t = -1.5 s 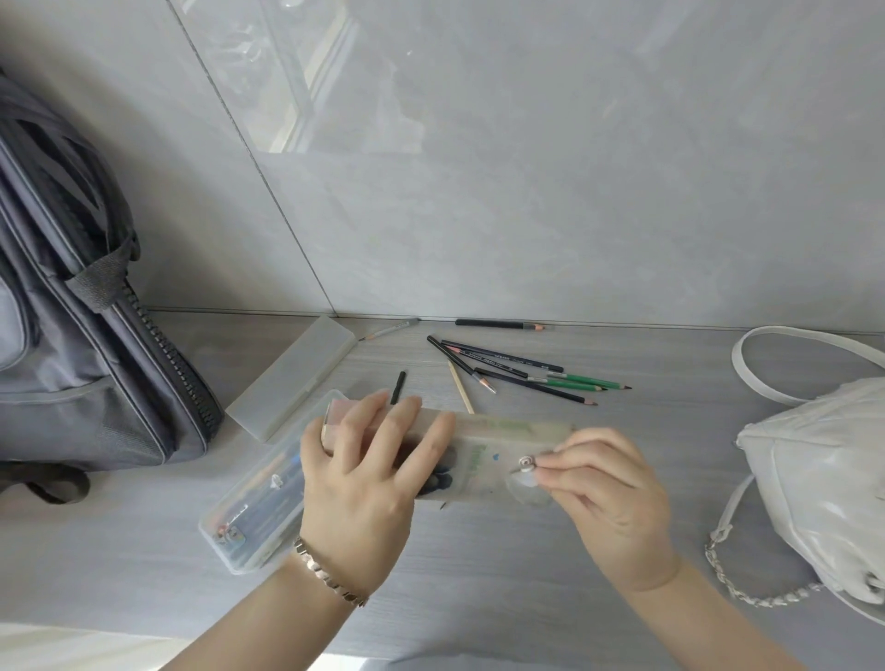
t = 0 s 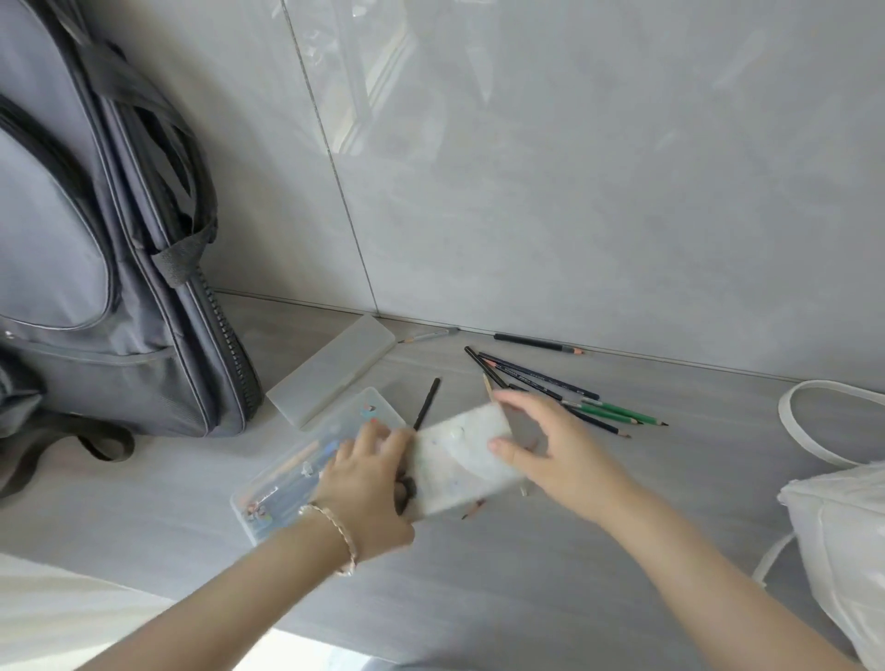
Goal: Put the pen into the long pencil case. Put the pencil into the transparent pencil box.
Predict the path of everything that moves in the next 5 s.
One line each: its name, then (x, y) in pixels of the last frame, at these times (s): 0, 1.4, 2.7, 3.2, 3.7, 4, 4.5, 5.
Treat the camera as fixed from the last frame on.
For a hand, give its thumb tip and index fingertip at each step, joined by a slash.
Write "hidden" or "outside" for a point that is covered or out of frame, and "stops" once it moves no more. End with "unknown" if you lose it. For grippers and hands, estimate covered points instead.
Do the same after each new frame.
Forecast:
long pencil case with cartoon print: (412, 473) (292, 423) stops
frosted transparent pencil box: (332, 371) (467, 343) (472, 442) (470, 452) (485, 486) (504, 486) (498, 499) (502, 469)
bunch of two green pencils and a black pencil: (597, 412) (597, 412) (589, 408) (581, 417) (517, 481) (498, 477) (496, 509) (488, 464)
left hand: (403, 508)/(411, 422) (496, 343)/(459, 324) (441, 377)/(454, 408) (435, 391)/(450, 419) (472, 402)/(480, 426) (471, 395)/(492, 415) (497, 397)/(508, 418) (484, 380)/(496, 393)
right hand: (487, 439)/(485, 396) (500, 388)/(495, 370) (601, 418)/(614, 399) (617, 450)/(606, 439) (567, 415)/(530, 432) (528, 402)/(481, 424) (535, 468)/(492, 481) (524, 430)/(511, 401)

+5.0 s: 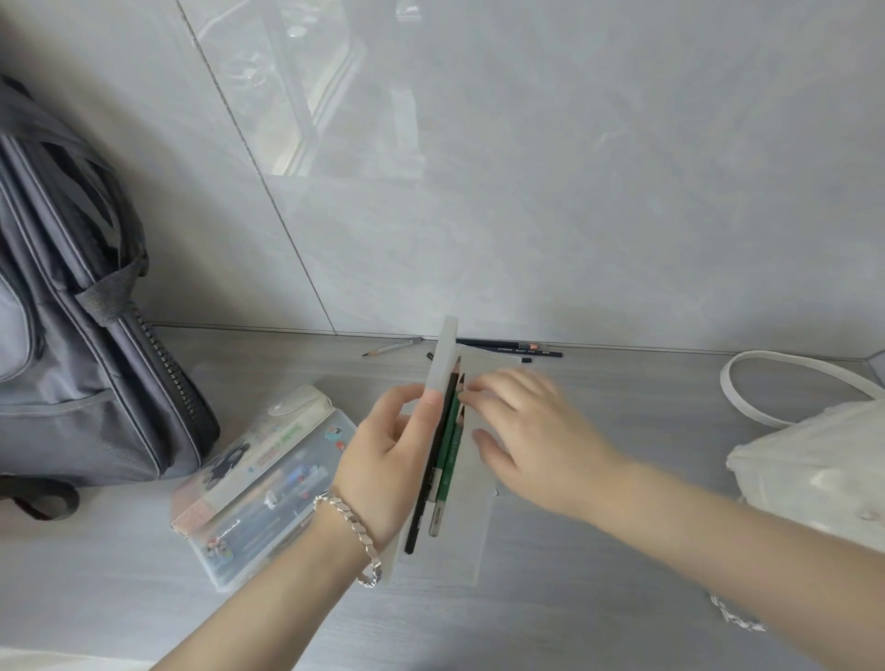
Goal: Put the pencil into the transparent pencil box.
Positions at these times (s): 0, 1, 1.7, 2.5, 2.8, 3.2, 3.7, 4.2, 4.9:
frosted transparent pencil box: (449, 470) (426, 461) (370, 448) (420, 471) (430, 470) (415, 464) (407, 450) (406, 400) (388, 416)
bunch of two green pencils and a black pencil: (438, 468) (436, 489) (390, 473) (448, 514) (454, 496) (412, 492) (402, 474) (429, 419) (411, 437)
red pencil: hidden hidden (500, 508) (439, 481) (436, 484) (424, 457) (408, 424) (420, 414) (400, 431)
plain wooden pencil: hidden hidden (496, 419) (428, 396) (463, 384) (414, 427) (399, 449) (387, 381) (371, 401)
short black pencil: (452, 352) (452, 352) (452, 352) (452, 352) (452, 352) (452, 352) (452, 352) (468, 340) (443, 315)
left hand: (433, 385)/(445, 397) (391, 389)/(402, 401) (323, 389)/(338, 396) (374, 403)/(386, 412) (382, 398)/(391, 406) (385, 399)/(394, 411) (365, 384)/(378, 396) (362, 341)/(373, 352) (344, 359)/(357, 375)
right hand: (479, 431)/(467, 403) (436, 489)/(436, 466) (490, 466)/(504, 441) (414, 441)/(429, 424) (463, 410)/(460, 388) (427, 448)/(413, 409) (411, 485)/(400, 466) (498, 356)/(491, 348) (464, 347)/(458, 342)

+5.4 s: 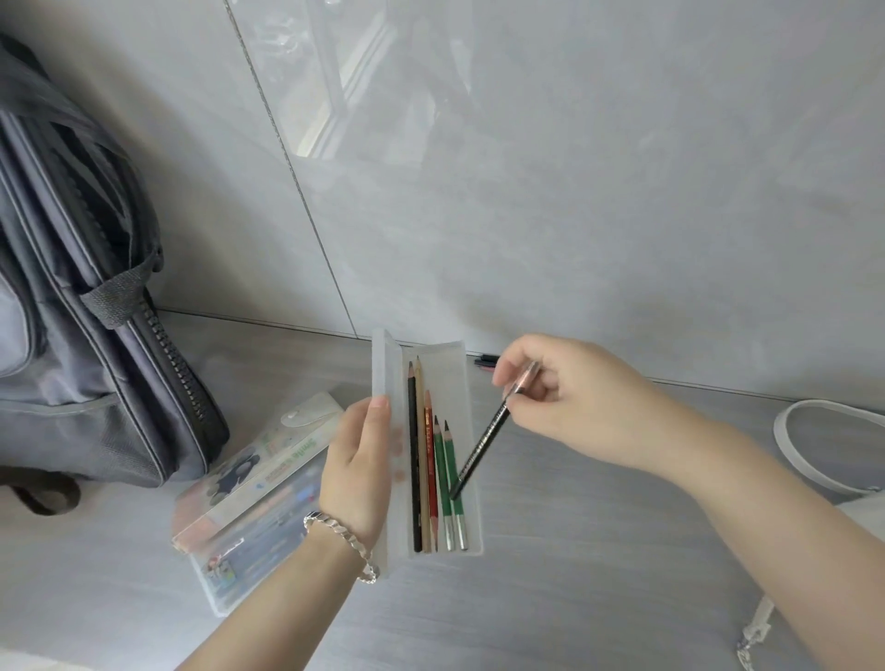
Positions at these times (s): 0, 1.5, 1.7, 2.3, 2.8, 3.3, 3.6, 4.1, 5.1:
frosted transparent pencil box: (431, 450) (424, 461) (433, 480) (456, 542) (474, 540) (480, 531) (464, 522) (464, 526) (454, 519)
bunch of two green pencils and a black pencil: (445, 480) (439, 491) (448, 510) (471, 575) (488, 573) (501, 551) (481, 553) (483, 581) hidden
red pencil: (431, 468) (426, 478) (436, 499) (459, 561) (474, 556) (487, 538) (467, 540) (457, 543) (454, 564)
plain wooden pencil: (423, 457) (413, 467) (421, 488) (442, 546) (458, 543) (475, 551) (450, 548) (453, 568) (445, 547)
short black pencil: (491, 430) (456, 488) (467, 511) (493, 588) (509, 580) (502, 561) (498, 549) (504, 596) hidden
bunch of black pencils: (487, 361) (523, 411) (529, 459) (546, 485) (528, 485) (516, 488) (577, 478) (501, 521) (481, 533)
left hand: (379, 387)/(407, 395) (375, 393)/(386, 405) (387, 408)/(397, 424) (413, 447)/(424, 455) (432, 453)/(438, 461) (432, 449)/(435, 458) (418, 441)/(425, 450) (415, 448)/(426, 462) (411, 445)/(421, 451)
right hand: (505, 403)/(490, 393) (517, 420)/(524, 427) (508, 443)/(485, 453) (524, 498)/(561, 521) (495, 447)/(487, 484) (494, 441)/(509, 496) (541, 431)/(524, 468) (452, 497)/(485, 536) (441, 522)/(466, 531)

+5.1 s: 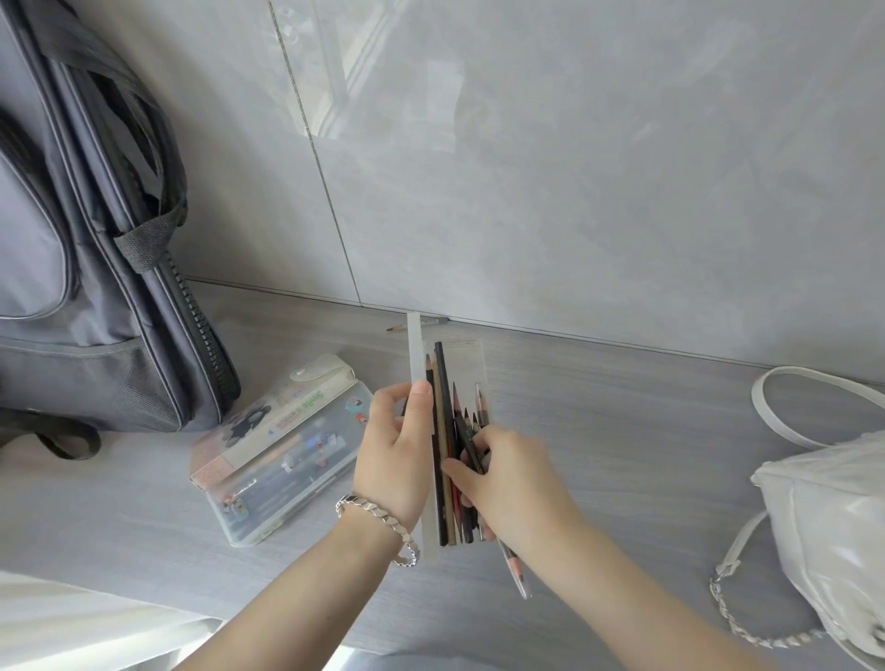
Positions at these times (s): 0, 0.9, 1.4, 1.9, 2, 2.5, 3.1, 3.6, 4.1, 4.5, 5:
frosted transparent pencil box: (454, 440) (457, 457) (407, 425) (343, 382) (346, 381) (346, 370) (361, 381) (361, 374) (420, 395) (458, 413) (475, 426)
bunch of two green pencils and a black pencil: hidden (479, 513) (428, 453) (358, 395) (362, 394) (361, 383) (377, 397) (376, 390) (440, 408) hidden hidden
red pencil: (454, 477) (453, 493) (403, 445) (336, 389) (340, 389) (339, 377) (355, 387) (351, 383) (414, 402) (437, 421) (471, 448)
plain wooden pencil: (445, 463) (443, 472) (394, 432) (329, 375) (333, 377) (330, 365) (348, 379) (344, 370) (408, 393) hidden hidden
short black pencil: hidden (493, 485) (439, 445) (368, 388) (371, 387) (370, 374) (388, 389) (386, 382) (452, 420) (477, 430) (513, 444)
bunch of black pencils: (477, 463) (464, 465) (413, 431) (345, 379) (350, 378) (346, 365) (364, 378) (361, 371) (426, 396) (458, 360) (485, 433)
black pencil with orange tip: hidden hidden hidden (399, 430) (422, 428) (448, 357) (426, 334) (415, 336) (449, 359) (459, 383) (460, 407)
small silver-gray pencil: (420, 324) (420, 324) (420, 324) (420, 324) (420, 324) (420, 324) (418, 323) (419, 345) (458, 391) (475, 415) (502, 451)
left hand: (417, 374)/(425, 383) (404, 375)/(416, 393) (358, 353)/(376, 361) (288, 307)/(300, 319) (290, 309)/(306, 320) (288, 299)/(306, 316) (310, 308)/(327, 325) (306, 299)/(321, 314) (365, 322)/(381, 336) (421, 345)/(431, 362) (434, 346)/(438, 361)
right hand: (442, 449)/(464, 460) (487, 464)/(452, 466) (476, 401)/(454, 400) (403, 411)/(405, 405) (424, 413)/(415, 404) (467, 351)/(460, 347) (456, 346)/(432, 327) (437, 342)/(434, 339) (451, 395)/(452, 367) (461, 423)/(458, 393) (516, 419)/(475, 420)

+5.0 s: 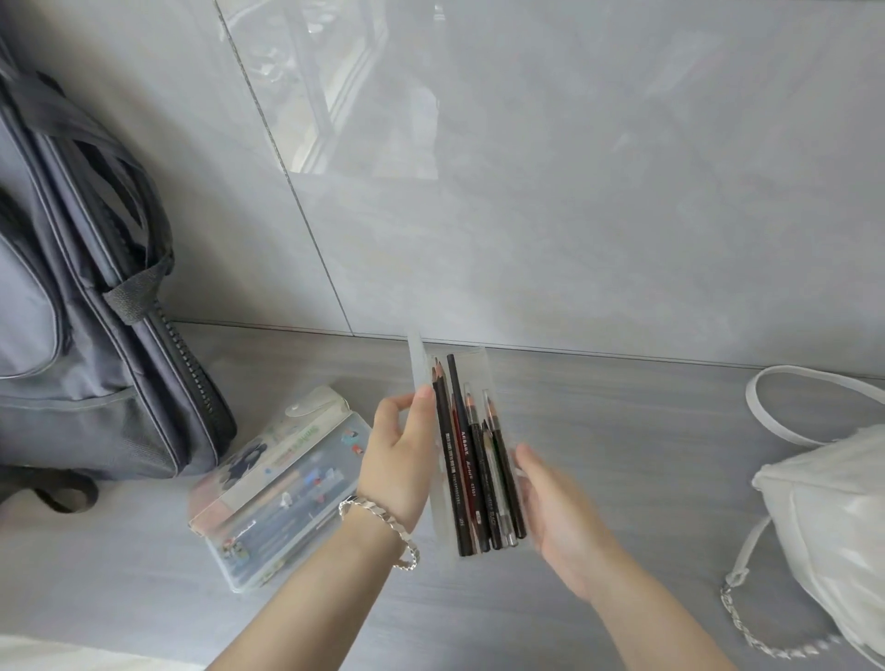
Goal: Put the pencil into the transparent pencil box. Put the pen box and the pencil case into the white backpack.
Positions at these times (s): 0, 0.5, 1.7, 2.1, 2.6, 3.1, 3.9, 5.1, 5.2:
frosted transparent pencil box: (470, 452) (502, 451) (419, 495) stops
small white quilted backpack: (832, 533) (832, 533) (832, 533) (804, 503) (657, 454) (547, 468) (554, 488) (547, 444) (547, 448)
left hand: (422, 378)/(428, 391) (526, 525)/(504, 462) (731, 492)/(706, 473) (774, 529)/(763, 525) (771, 466)/(686, 482) (547, 477)/(541, 497) (549, 488)/(537, 497) (546, 448)/(544, 441) (533, 480)/(541, 476)
right hand: (509, 443)/(470, 446) (502, 467)/(470, 473) outside outside (760, 482)/(743, 467) (565, 520)/(584, 515) (583, 513)/(571, 525) (561, 437)/(607, 429) (569, 428)/(603, 427)

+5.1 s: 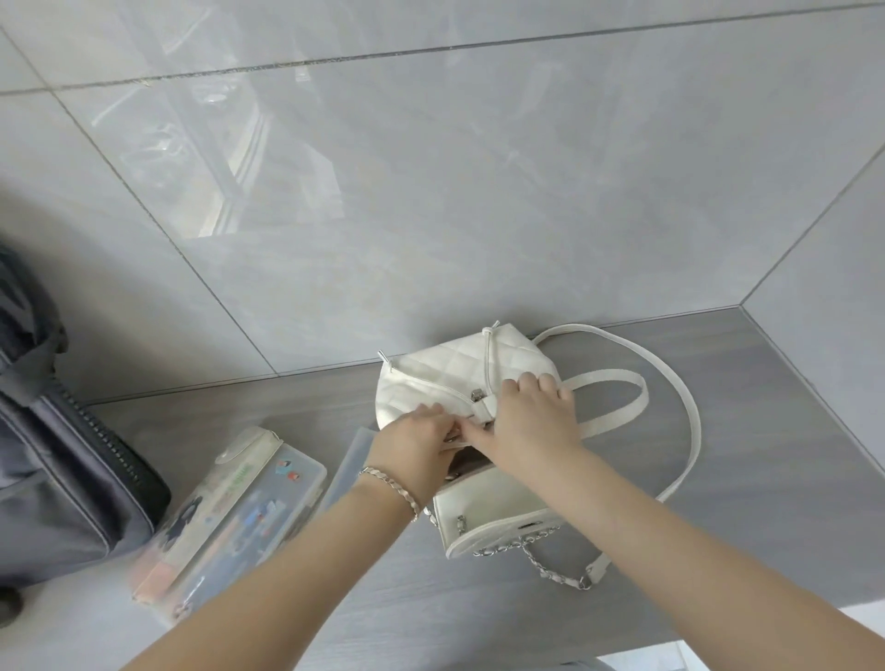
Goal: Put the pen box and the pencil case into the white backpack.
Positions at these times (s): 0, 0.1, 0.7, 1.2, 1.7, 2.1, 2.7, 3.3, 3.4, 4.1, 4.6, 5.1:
clear bluish pen box with stickers: (246, 533) (246, 533) (246, 533) (246, 533) (245, 524) (244, 517) (242, 534) (416, 395) (434, 380) (446, 405) (436, 414) (437, 441)
small white quilted backpack: (473, 429) (472, 432) (479, 450) (494, 434) (483, 442) (475, 449) (481, 451) (499, 461) (499, 461) (486, 453) (477, 453) (492, 463)
left hand: (455, 425)/(455, 421) (448, 455)/(455, 450) (439, 449)/(454, 454) (463, 339)/(436, 352) (438, 347)/(414, 354) (307, 460)/(294, 436) (303, 539)/(294, 471) (470, 343)/(380, 289) (478, 331)/(390, 293) (389, 430)/(393, 378) (363, 443)/(391, 381) (372, 446)/(418, 385)
right hand: (460, 410)/(502, 396) (466, 402)/(499, 395) (481, 292)/(504, 279) (500, 503)/(501, 473) (446, 451)/(463, 444) (447, 366)/(441, 343) (449, 378)/(441, 365) (421, 385)/(424, 363) (432, 394)/(431, 365) (490, 426)/(463, 391) (482, 432)/(474, 393) (460, 436)/(438, 396)

